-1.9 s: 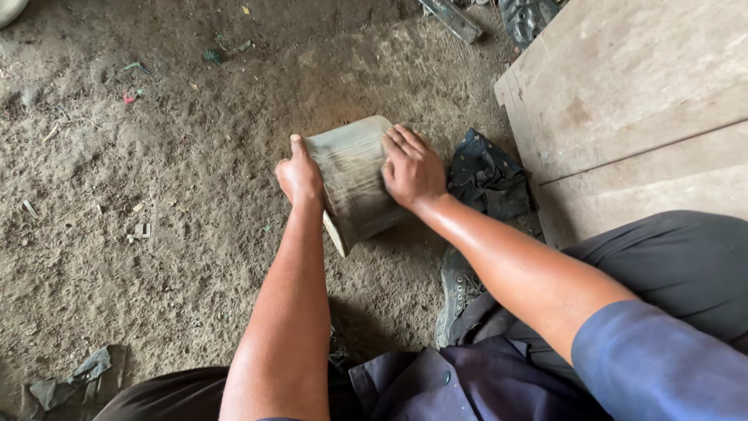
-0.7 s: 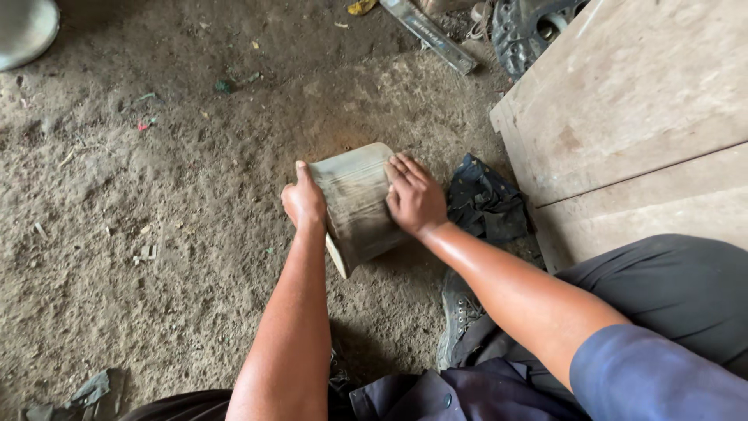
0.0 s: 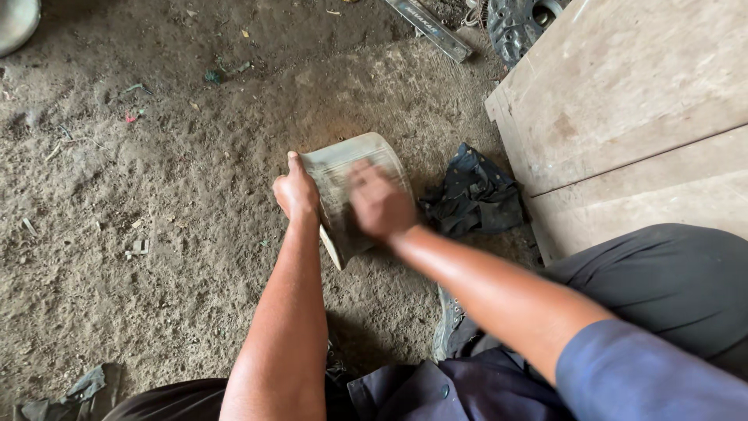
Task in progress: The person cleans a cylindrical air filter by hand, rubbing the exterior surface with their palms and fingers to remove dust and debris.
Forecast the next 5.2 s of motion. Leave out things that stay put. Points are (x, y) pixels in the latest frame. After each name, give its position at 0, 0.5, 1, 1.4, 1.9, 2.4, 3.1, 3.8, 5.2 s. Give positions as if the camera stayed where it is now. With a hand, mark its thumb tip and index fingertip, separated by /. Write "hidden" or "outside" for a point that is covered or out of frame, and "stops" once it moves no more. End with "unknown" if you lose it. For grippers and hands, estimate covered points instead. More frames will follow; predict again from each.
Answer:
right hand: (354, 191)/(354, 183) (372, 178)/(366, 178) (377, 160)/(374, 154) (367, 167)/(360, 162) (346, 191)/(335, 180) (331, 198)/(324, 186) (374, 179)/(366, 173) (386, 171)/(381, 161) (329, 207)/(331, 197)

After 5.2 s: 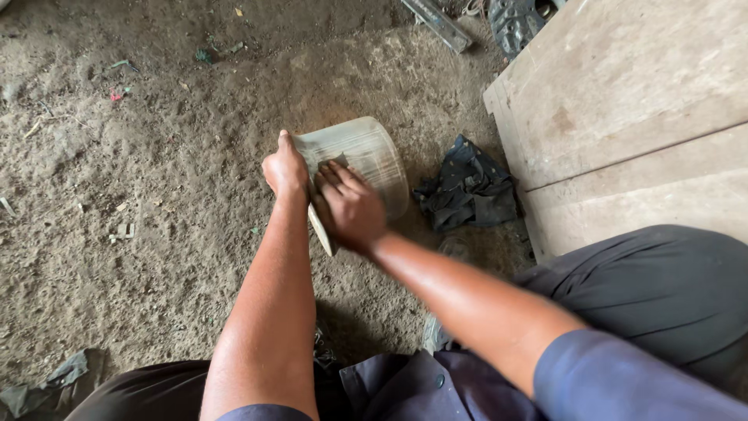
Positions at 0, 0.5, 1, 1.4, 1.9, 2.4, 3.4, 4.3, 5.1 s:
right hand: (322, 193)/(324, 183) (323, 191)/(321, 176) (322, 205)/(325, 177) (367, 175)/(372, 154) (378, 178)/(378, 154) (390, 171)/(388, 149) (367, 186)/(361, 156) (333, 185)/(327, 175) (369, 169)/(361, 161)

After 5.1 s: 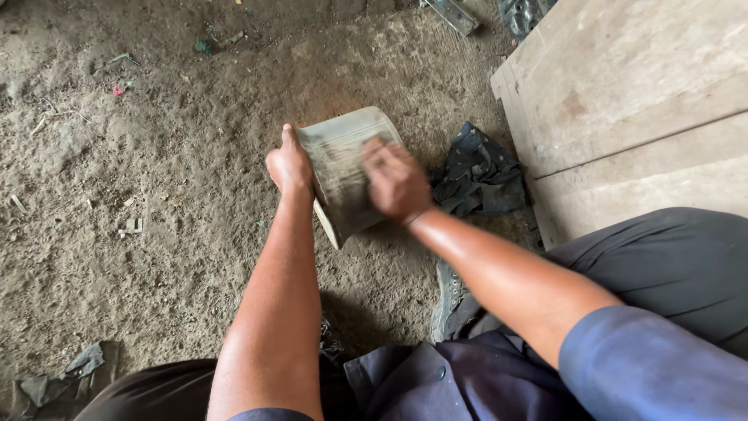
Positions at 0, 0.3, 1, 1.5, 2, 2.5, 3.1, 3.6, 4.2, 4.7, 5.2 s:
small dark piece of sandpaper: (336, 152) (336, 152) (340, 158) (339, 152) (353, 154) hidden hidden hidden hidden hidden hidden
left hand: (286, 125)/(299, 153) (286, 124)/(297, 151) (287, 126)/(302, 152) (288, 122)/(300, 149) (287, 122)/(302, 148) (304, 124)/(292, 153) (333, 171)/(323, 177) (319, 146)/(317, 160) (312, 159)/(323, 174) (312, 157)/(318, 176) (304, 154)/(317, 170)
right hand: (373, 161)/(365, 152) (341, 170)/(339, 169) (334, 190)/(333, 176) (336, 181)/(326, 164) (353, 173)/(348, 167) (386, 178)/(389, 149) (379, 172)/(386, 135) (387, 177)/(389, 130) (387, 157)/(369, 132) (394, 152)/(373, 130) (383, 158)/(365, 139)

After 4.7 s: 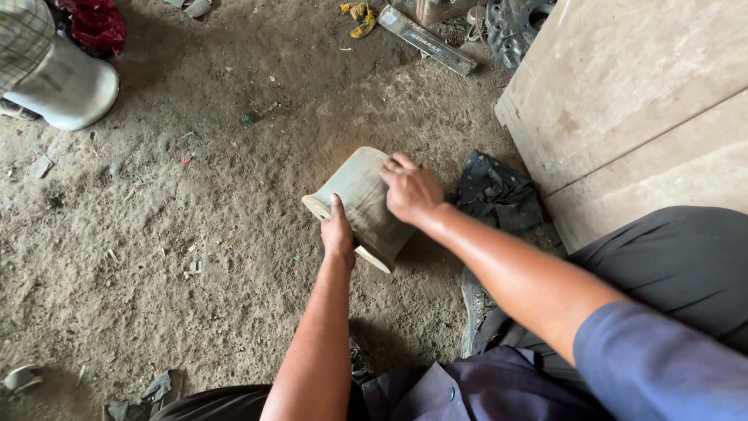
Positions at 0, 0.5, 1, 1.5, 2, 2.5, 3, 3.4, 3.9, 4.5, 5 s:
right hand: (397, 182)/(379, 166) (389, 188)/(373, 175) (389, 183)/(374, 173) (385, 186)/(379, 183) (383, 194)/(372, 190) (375, 205)/(370, 200) (362, 209)/(356, 205) (366, 213)/(357, 211) (366, 200)/(367, 201) (355, 216)/(363, 223) (357, 207)/(359, 208)

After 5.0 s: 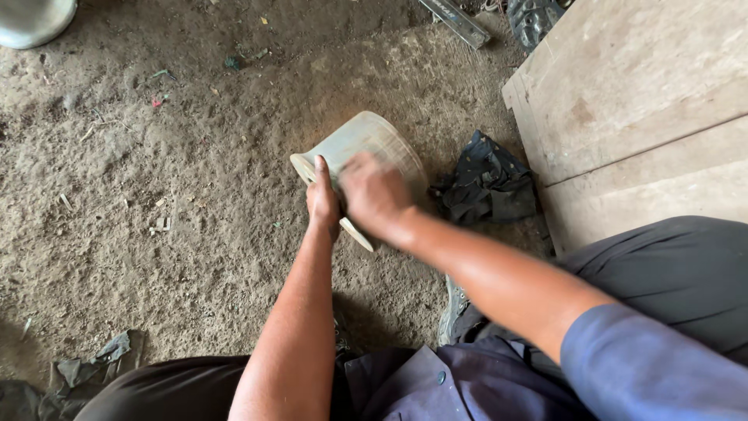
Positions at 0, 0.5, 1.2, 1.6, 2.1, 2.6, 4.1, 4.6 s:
left hand: (316, 156)/(336, 186) (317, 160)/(336, 177) (310, 157)/(325, 174) (317, 157)/(337, 177) (317, 159)/(330, 177) (319, 161)/(332, 179) (315, 157)/(327, 173) (315, 157)/(325, 176)
right hand: (351, 177)/(352, 179) (366, 163)/(367, 160) (345, 187)/(339, 185) (372, 179)/(366, 171) (384, 171)/(378, 161) (389, 149)/(388, 135) (386, 147)/(385, 146) (378, 156)/(371, 154)

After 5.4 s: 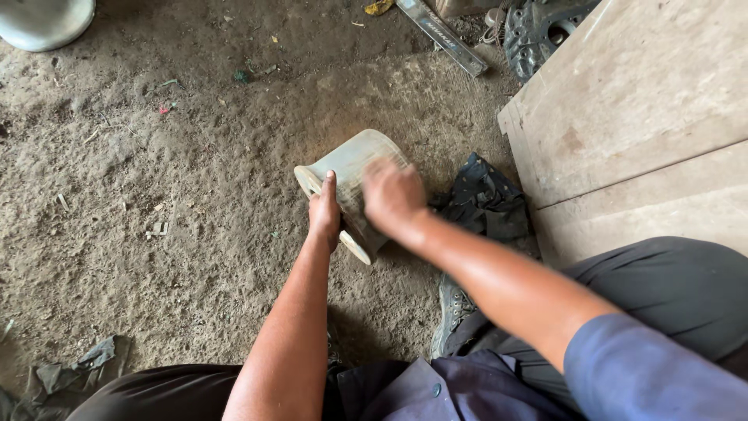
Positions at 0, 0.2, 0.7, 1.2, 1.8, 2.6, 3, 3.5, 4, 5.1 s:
left hand: (329, 172)/(338, 192) (326, 171)/(340, 191) (317, 167)/(339, 189) (316, 164)/(337, 188) (316, 165)/(334, 185) (328, 172)/(338, 191) stops
right hand: (371, 176)/(370, 174) (366, 189)/(359, 185) (360, 193)/(355, 192) (353, 194)/(350, 192) (368, 192)/(362, 184) (374, 173)/(374, 164) (388, 159)/(394, 154) (393, 164)/(399, 152) (398, 169)/(407, 161) (365, 174)/(371, 175)

